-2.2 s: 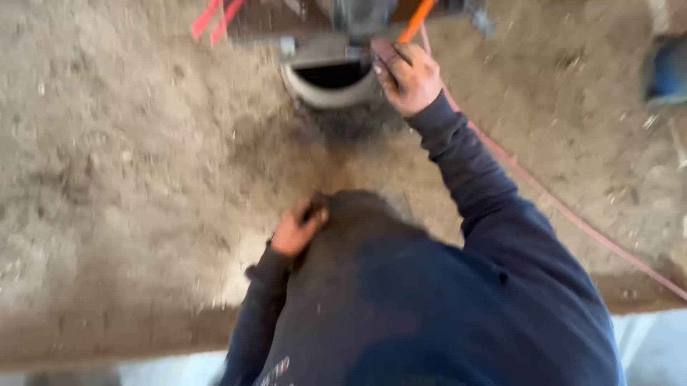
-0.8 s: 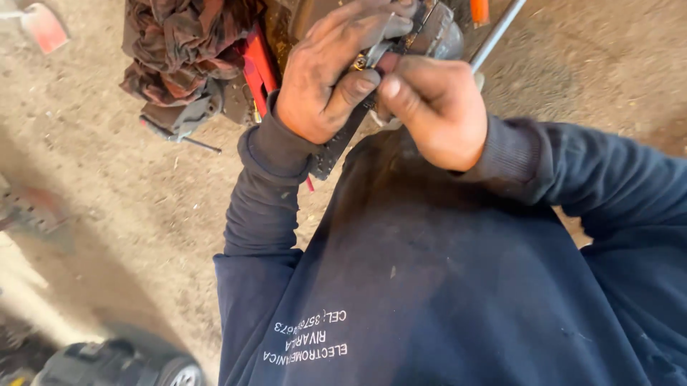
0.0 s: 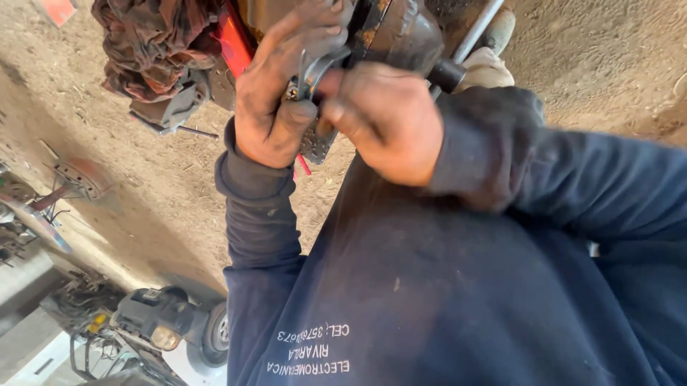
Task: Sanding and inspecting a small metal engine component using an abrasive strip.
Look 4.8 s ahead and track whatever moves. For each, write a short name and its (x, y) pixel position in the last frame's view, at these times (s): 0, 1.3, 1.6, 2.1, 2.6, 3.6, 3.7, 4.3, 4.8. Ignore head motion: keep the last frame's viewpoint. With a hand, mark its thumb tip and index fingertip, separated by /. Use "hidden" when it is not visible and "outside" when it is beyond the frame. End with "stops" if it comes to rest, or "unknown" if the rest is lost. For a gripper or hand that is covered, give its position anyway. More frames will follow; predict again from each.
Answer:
reddish-brown abrasive strip: (328, 81) (334, 86) (336, 96) (340, 85) (343, 86) (345, 79) (345, 77) (329, 91) (340, 99)
left hand: (311, 111)/(331, 36) (311, 112)/(337, 39) (312, 119)/(343, 45) (315, 118)/(351, 40) (305, 121)/(345, 40) (339, 105)/(314, 51) (341, 105)/(316, 56) (290, 101)/(291, 94) (301, 105)/(303, 84)
right hand: (327, 108)/(326, 93) (358, 105)/(329, 83) (358, 132)/(326, 83) (376, 146)/(337, 86) (367, 153)/(327, 91) (382, 145)/(353, 85) (385, 130)/(360, 84) (346, 101)/(338, 105) (363, 95)/(359, 93)

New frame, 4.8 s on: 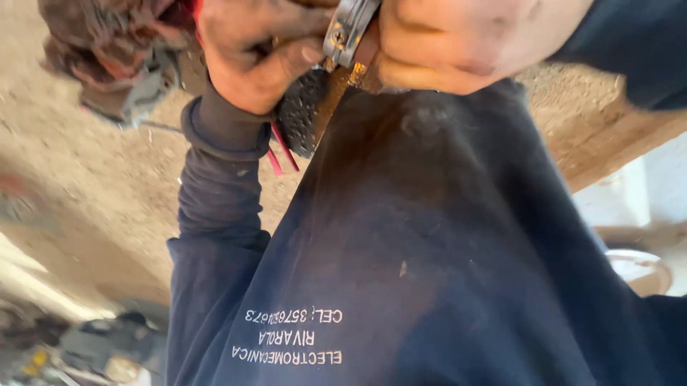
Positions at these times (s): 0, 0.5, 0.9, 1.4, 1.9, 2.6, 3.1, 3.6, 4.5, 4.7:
reddish-brown abrasive strip: (368, 45) (368, 39) (364, 34) (353, 46) (355, 48) (364, 48) (363, 60) (364, 49) (358, 52) (357, 42)
left hand: (326, 46)/(327, 21) (323, 70)/(323, 20) (313, 93)/(321, 32) (326, 112)/(327, 21) (315, 117)/(326, 25) (311, 125)/(323, 40) (316, 127)/(328, 35) (318, 123)/(327, 34) (303, 86)/(321, 36) (287, 65)/(301, 34)
right hand: (396, 39)/(393, 35) (382, 63)/(367, 55) (367, 66)/(375, 48) (381, 54)/(374, 35) (375, 45)/(394, 33) (388, 74)/(387, 60) (383, 51)/(384, 40) (396, 22)/(376, 9) (395, 104)/(355, 45) (390, 109)/(353, 46)

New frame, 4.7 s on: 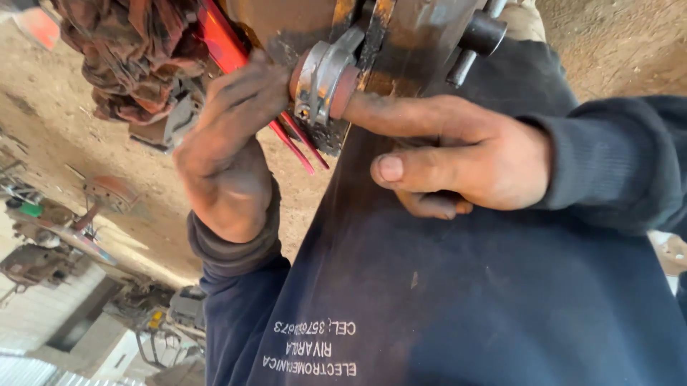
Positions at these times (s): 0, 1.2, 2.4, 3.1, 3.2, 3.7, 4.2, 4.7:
reddish-brown abrasive strip: (342, 92) (343, 104) (339, 108) (449, 118) (455, 111) (449, 99) (436, 84) (431, 81)
left hand: (258, 163)/(284, 95) (249, 174)/(290, 96) (236, 153)/(301, 95) (246, 170)/(349, 63) (225, 167)/(350, 69) (215, 167)/(326, 80) (263, 178)/(289, 93) (191, 193)/(290, 105)
right hand: (389, 153)/(338, 99) (409, 152)/(340, 105) (407, 99)/(336, 73) (454, 138)/(448, 121) (456, 124)/(450, 110) (453, 117)/(450, 97) (437, 97)/(442, 81) (430, 97)/(441, 82)

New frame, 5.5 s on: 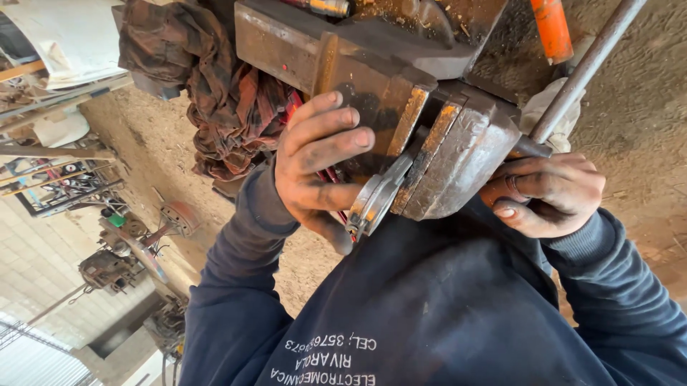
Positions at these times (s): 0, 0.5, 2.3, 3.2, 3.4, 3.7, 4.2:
reddish-brown abrasive strip: (499, 191) (503, 195) (484, 239) hidden hidden hidden hidden
left hand: (342, 260)/(372, 185) (331, 276)/(384, 216) unknown
right hand: (500, 200)/(507, 187) (500, 209)/(504, 193) (478, 242)/(480, 236) (455, 210)/(459, 204) (464, 211)/(467, 206) (457, 209)/(462, 204) (447, 207)/(451, 201)

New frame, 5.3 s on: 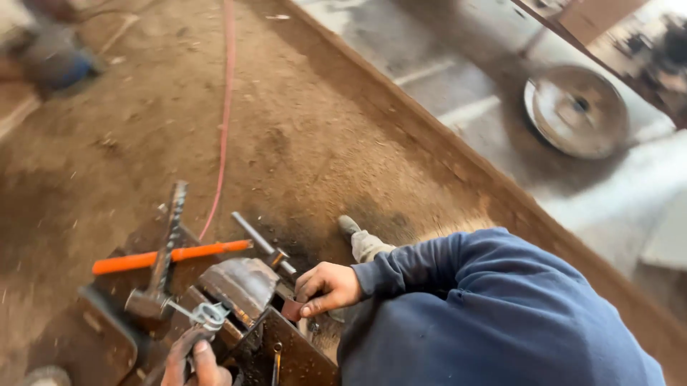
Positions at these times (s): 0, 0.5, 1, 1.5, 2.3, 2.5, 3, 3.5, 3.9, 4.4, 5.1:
reddish-brown abrasive strip: (292, 310) (274, 299) (314, 280) (365, 285) (490, 204) (500, 190) (487, 181) (503, 189) (512, 191) (505, 187) (500, 175)
left hand: (199, 343)/(198, 336) (287, 309)/(261, 299) (317, 291)/(301, 268) (359, 313)/(366, 281) (494, 216)/(490, 199) (495, 206)/(492, 189) (494, 184)/(479, 173) (509, 193)/(493, 188) (516, 194)/(498, 192) (502, 189)/(492, 186) (500, 183)/(498, 166)
right hand: (307, 316)/(300, 313) (294, 296)/(285, 296) (323, 275)/(329, 296) (370, 285)/(366, 301) (497, 208)/(485, 215) (514, 197)/(503, 199) (501, 188)/(497, 189) (518, 190)/(507, 190) (536, 189)/(527, 185) (524, 192)/(510, 191) (511, 179)/(482, 190)

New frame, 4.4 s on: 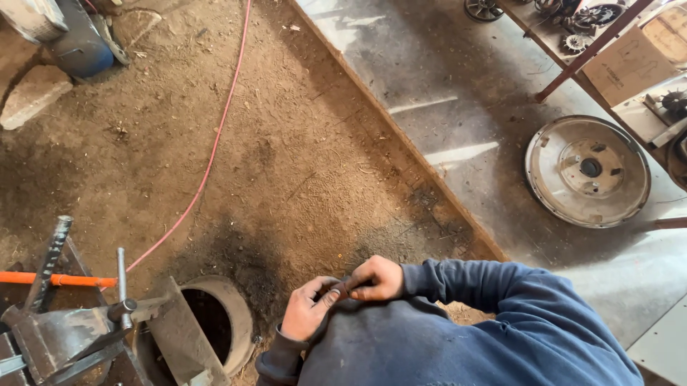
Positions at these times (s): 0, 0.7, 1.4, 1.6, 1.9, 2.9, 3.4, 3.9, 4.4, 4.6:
reddish-brown abrasive strip: (342, 289) (342, 274) (339, 274) (341, 281) (341, 268) (333, 264) (358, 266) (347, 271) (354, 266) (364, 272)
left hand: (337, 291)/(336, 283) (334, 285)/(335, 267) (337, 290)/(333, 281) (338, 290)/(335, 278) (341, 297)/(341, 285) (316, 306)/(327, 297) (346, 323)/(349, 315) (336, 328)/(336, 316) (354, 317)/(348, 301) (357, 326)/(354, 315)
right hand: (357, 301)/(344, 295) (352, 282)/(329, 284) (347, 271)/(333, 286) (347, 277)/(331, 284) (346, 262)/(329, 255) (355, 238)/(344, 229) (368, 214)/(359, 204) (352, 225)/(344, 219) (359, 222)/(347, 226) (366, 214)/(353, 226)

